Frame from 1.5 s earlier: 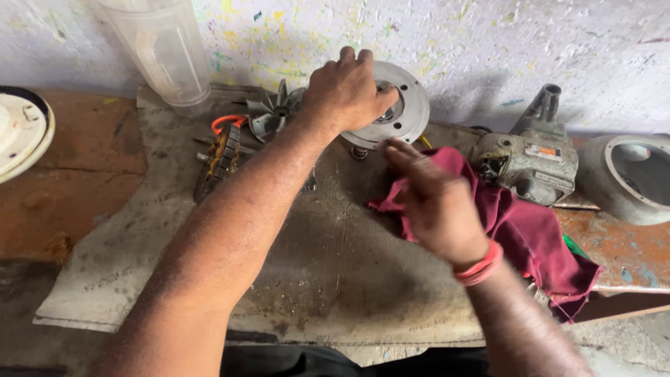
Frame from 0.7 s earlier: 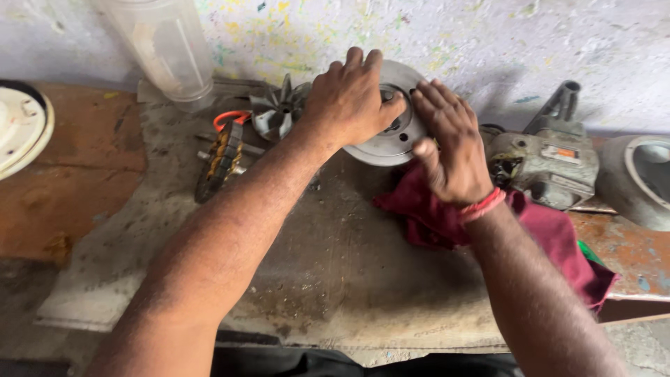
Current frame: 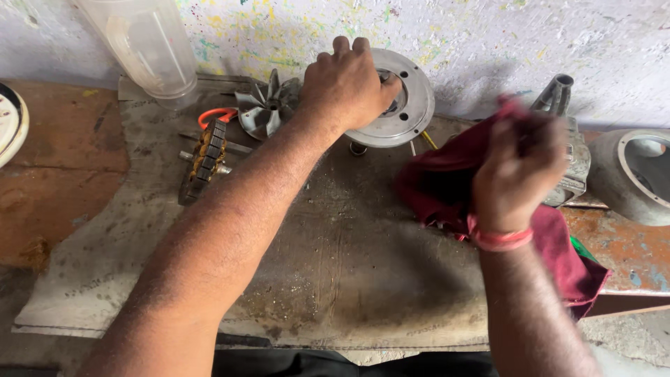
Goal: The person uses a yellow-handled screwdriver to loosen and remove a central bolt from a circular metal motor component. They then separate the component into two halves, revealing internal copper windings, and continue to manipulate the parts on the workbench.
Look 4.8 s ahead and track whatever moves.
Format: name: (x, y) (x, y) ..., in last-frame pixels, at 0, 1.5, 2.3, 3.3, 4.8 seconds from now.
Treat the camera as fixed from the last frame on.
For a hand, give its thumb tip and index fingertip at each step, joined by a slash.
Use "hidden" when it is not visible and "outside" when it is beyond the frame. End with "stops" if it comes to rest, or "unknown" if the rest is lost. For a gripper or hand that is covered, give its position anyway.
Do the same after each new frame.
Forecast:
motor armature with round metal end plate: (392, 105) (390, 99) (372, 96) (365, 119) (363, 121)
maroon cloth: (476, 183) (502, 215) stops
left hand: (394, 84)/(355, 47) (395, 68)/(350, 46) (382, 62)/(378, 50) (336, 81)/(339, 100) (345, 103)/(335, 75)
right hand: (509, 119)/(513, 112) (448, 99)/(443, 93) (375, 125)/(373, 115) (410, 123)/(396, 108) (409, 89)/(410, 68)

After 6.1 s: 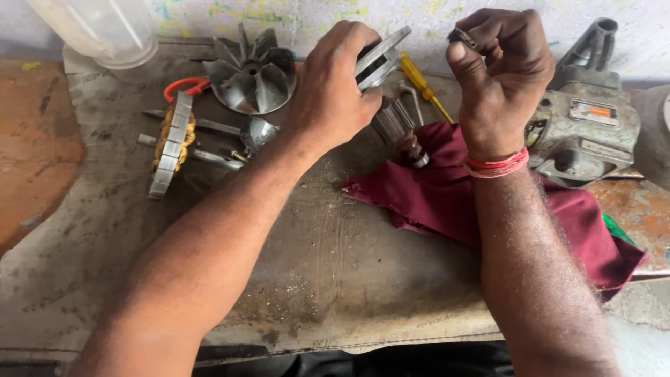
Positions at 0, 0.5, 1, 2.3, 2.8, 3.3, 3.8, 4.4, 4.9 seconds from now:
motor armature with round metal end plate: (383, 86) (382, 89) (370, 76) (368, 86) (369, 79) (369, 80) (367, 86) (374, 95) (370, 93)
piece of sandpaper: (464, 40) (397, 66) (363, 102) hidden (404, 75) (402, 76) stops
left hand: (374, 85)/(372, 53) (378, 98)/(371, 45) (360, 112)/(382, 54) (358, 122)/(369, 65) (355, 116)/(375, 60) (348, 116)/(378, 59) (361, 118)/(373, 61) (361, 116)/(375, 67) (361, 114)/(371, 62)
right hand: (449, 53)/(478, 53) (394, 79)/(399, 60) (386, 101)/(378, 84) (393, 102)/(385, 83) (381, 127)/(369, 100) (382, 122)/(369, 103) (397, 101)/(386, 82) (394, 87)/(394, 71) (392, 92)/(390, 76)

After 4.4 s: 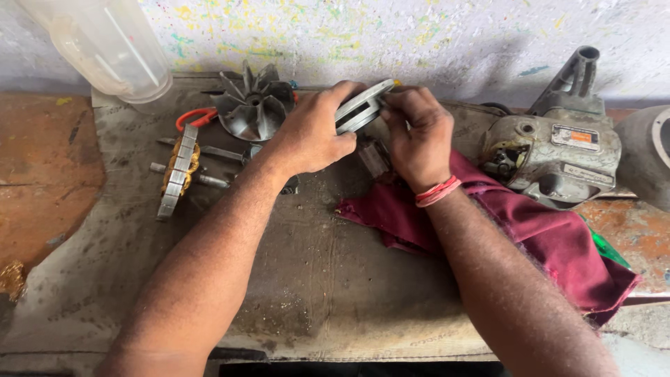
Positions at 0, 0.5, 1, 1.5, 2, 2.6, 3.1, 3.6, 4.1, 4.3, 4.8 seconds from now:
motor armature with round metal end plate: (362, 117) (358, 116) (358, 112) (363, 114) (360, 117) (358, 100) (356, 101) (356, 103) (353, 113) stops
right hand: (379, 109)/(378, 95) (377, 114)/(373, 100) (373, 129)/(367, 111) (381, 106)/(379, 94) (379, 106)/(380, 93) (365, 136)/(355, 125) (367, 140)/(357, 127) (368, 130)/(361, 120) (375, 118)/(372, 110) (381, 101)/(384, 93) (373, 110)/(375, 98)

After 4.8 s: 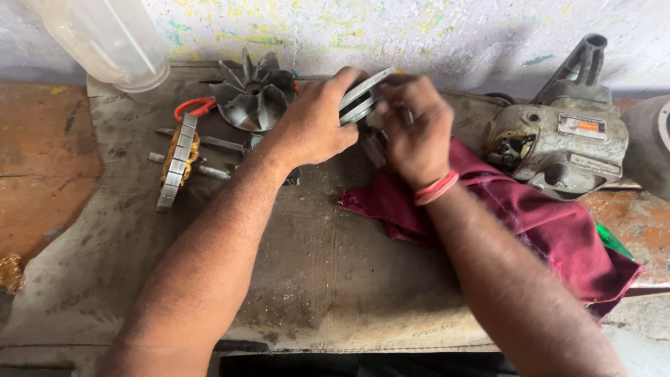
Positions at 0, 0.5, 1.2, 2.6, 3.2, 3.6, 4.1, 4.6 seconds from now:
piece of sandpaper: hidden hidden (395, 90) (413, 97) (382, 98) (384, 103) (381, 98) hidden
left hand: (352, 129)/(361, 85) (355, 131)/(367, 84) (355, 126)/(367, 83) (368, 126)/(348, 82) (371, 123)/(353, 83) (373, 116)/(354, 80) (368, 126)/(359, 86) (360, 122)/(353, 91)
right hand: (380, 102)/(382, 90) (378, 119)/(377, 107) (388, 97)/(388, 87) (435, 70)/(434, 67) (397, 93)/(413, 68) (374, 117)/(398, 73) (375, 118)/(386, 89) (393, 107)/(391, 88)

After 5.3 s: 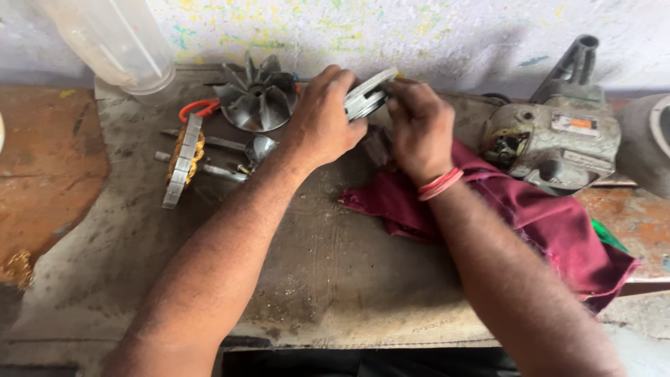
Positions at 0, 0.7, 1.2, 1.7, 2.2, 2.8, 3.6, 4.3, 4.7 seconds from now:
motor armature with round metal end plate: (368, 105) (363, 100) (370, 107) (370, 105) (360, 102) (360, 99) (365, 106) (357, 95) (364, 104)
piece of sandpaper: hidden hidden hidden hidden hidden hidden (436, 133) (421, 120) (391, 129)
left hand: (360, 120)/(353, 90) (359, 125)/(355, 82) (361, 123)/(353, 92) (358, 118)/(353, 87) (359, 121)/(354, 90) (358, 122)/(354, 88) (394, 143)/(371, 155) (358, 108)/(366, 115) (371, 119)/(372, 128)
right hand: (393, 99)/(389, 78) (383, 115)/(373, 96) (394, 98)/(385, 81) (390, 99)/(383, 80) (380, 117)/(373, 102) (382, 112)/(376, 99) (448, 99)/(448, 93) (419, 131)/(432, 99) (396, 128)/(401, 110)

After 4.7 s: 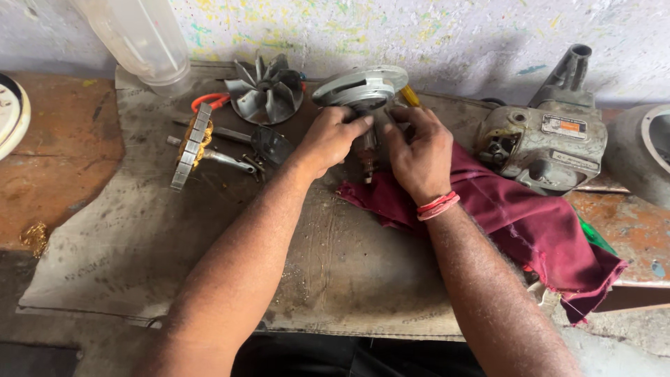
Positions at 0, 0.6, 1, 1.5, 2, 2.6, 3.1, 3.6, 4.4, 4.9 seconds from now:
motor armature with round metal end plate: (362, 105) (354, 102) (357, 103) (358, 102) (365, 101) (334, 86) (332, 90) (334, 88) (341, 81) (351, 95)
piece of sandpaper: (385, 128) hidden hidden hidden hidden (424, 153) (392, 126) (380, 144) (389, 135) hidden
left hand: (369, 119)/(370, 128) (355, 106)/(366, 119) (357, 107)/(367, 119) (362, 112)/(371, 120) (366, 111)/(374, 118) (352, 98)/(358, 107) (357, 107)/(357, 101) (368, 111)/(362, 99) (383, 119)/(369, 91) (401, 144)/(398, 111)
right hand: (390, 127)/(395, 110) (372, 161)/(362, 135) (375, 160)/(361, 136) (379, 165)/(362, 140) (380, 162)/(365, 137) (428, 148)/(440, 130) (386, 131)/(385, 118) (363, 157)/(391, 122) (377, 139)/(399, 130) (380, 141)/(390, 129)

